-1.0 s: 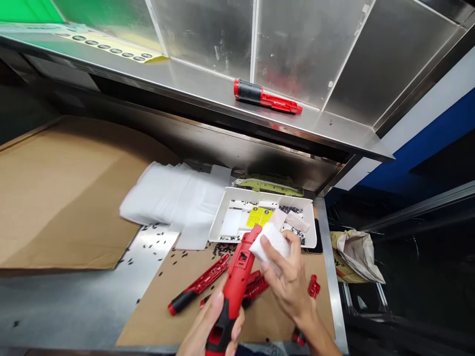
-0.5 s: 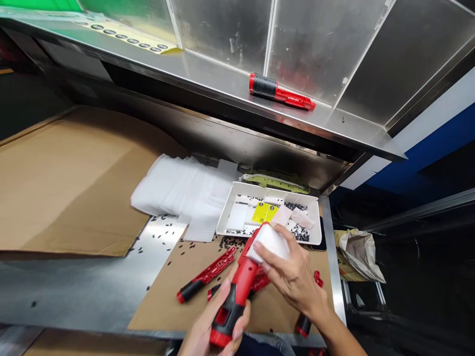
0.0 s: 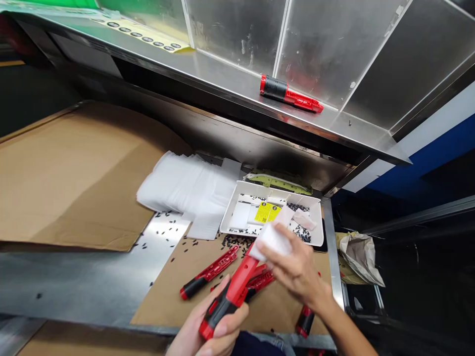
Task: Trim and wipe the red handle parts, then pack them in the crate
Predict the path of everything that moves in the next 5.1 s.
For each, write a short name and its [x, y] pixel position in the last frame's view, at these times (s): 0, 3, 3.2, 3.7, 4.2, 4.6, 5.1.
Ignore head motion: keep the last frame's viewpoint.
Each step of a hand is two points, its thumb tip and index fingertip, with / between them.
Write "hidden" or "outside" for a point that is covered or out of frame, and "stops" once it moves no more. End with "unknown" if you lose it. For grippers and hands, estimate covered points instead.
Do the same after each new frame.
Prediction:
red handle part with black grip: hidden [238, 284] [233, 296] [213, 342] outside outside outside
white wiping sponge: [272, 243] [260, 252] [261, 246] [271, 238] [250, 347] outside outside
right hand: [261, 282]/[243, 265] [256, 271]/[245, 251] [264, 257]/[257, 235] [265, 260]/[253, 241] outside outside outside

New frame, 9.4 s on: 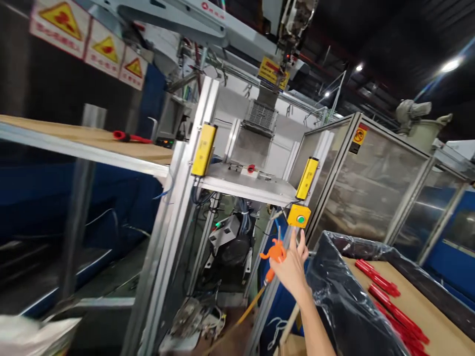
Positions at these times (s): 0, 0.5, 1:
orange air blow gun: [275, 256] [258, 283] outside
right hand: [275, 262]/[271, 257] [258, 279]/[246, 275] outside

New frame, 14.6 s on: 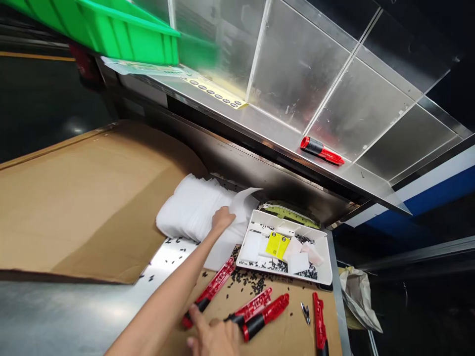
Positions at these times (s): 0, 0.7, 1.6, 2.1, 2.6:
red handle part with black grip: [266, 316] [286, 274] [295, 275] [292, 247] [293, 243]
white foam sleeve: [242, 205] [224, 222] [281, 229] [284, 239] [304, 265]
left hand: [238, 206]/[235, 206] [233, 235]/[235, 220] [296, 238]/[282, 237] [300, 242]/[288, 235] [282, 269]/[275, 245]
right hand: [195, 348]/[195, 308] [324, 289]/[296, 270] [327, 315]/[314, 276] [327, 289]/[310, 255] [334, 283]/[317, 252]

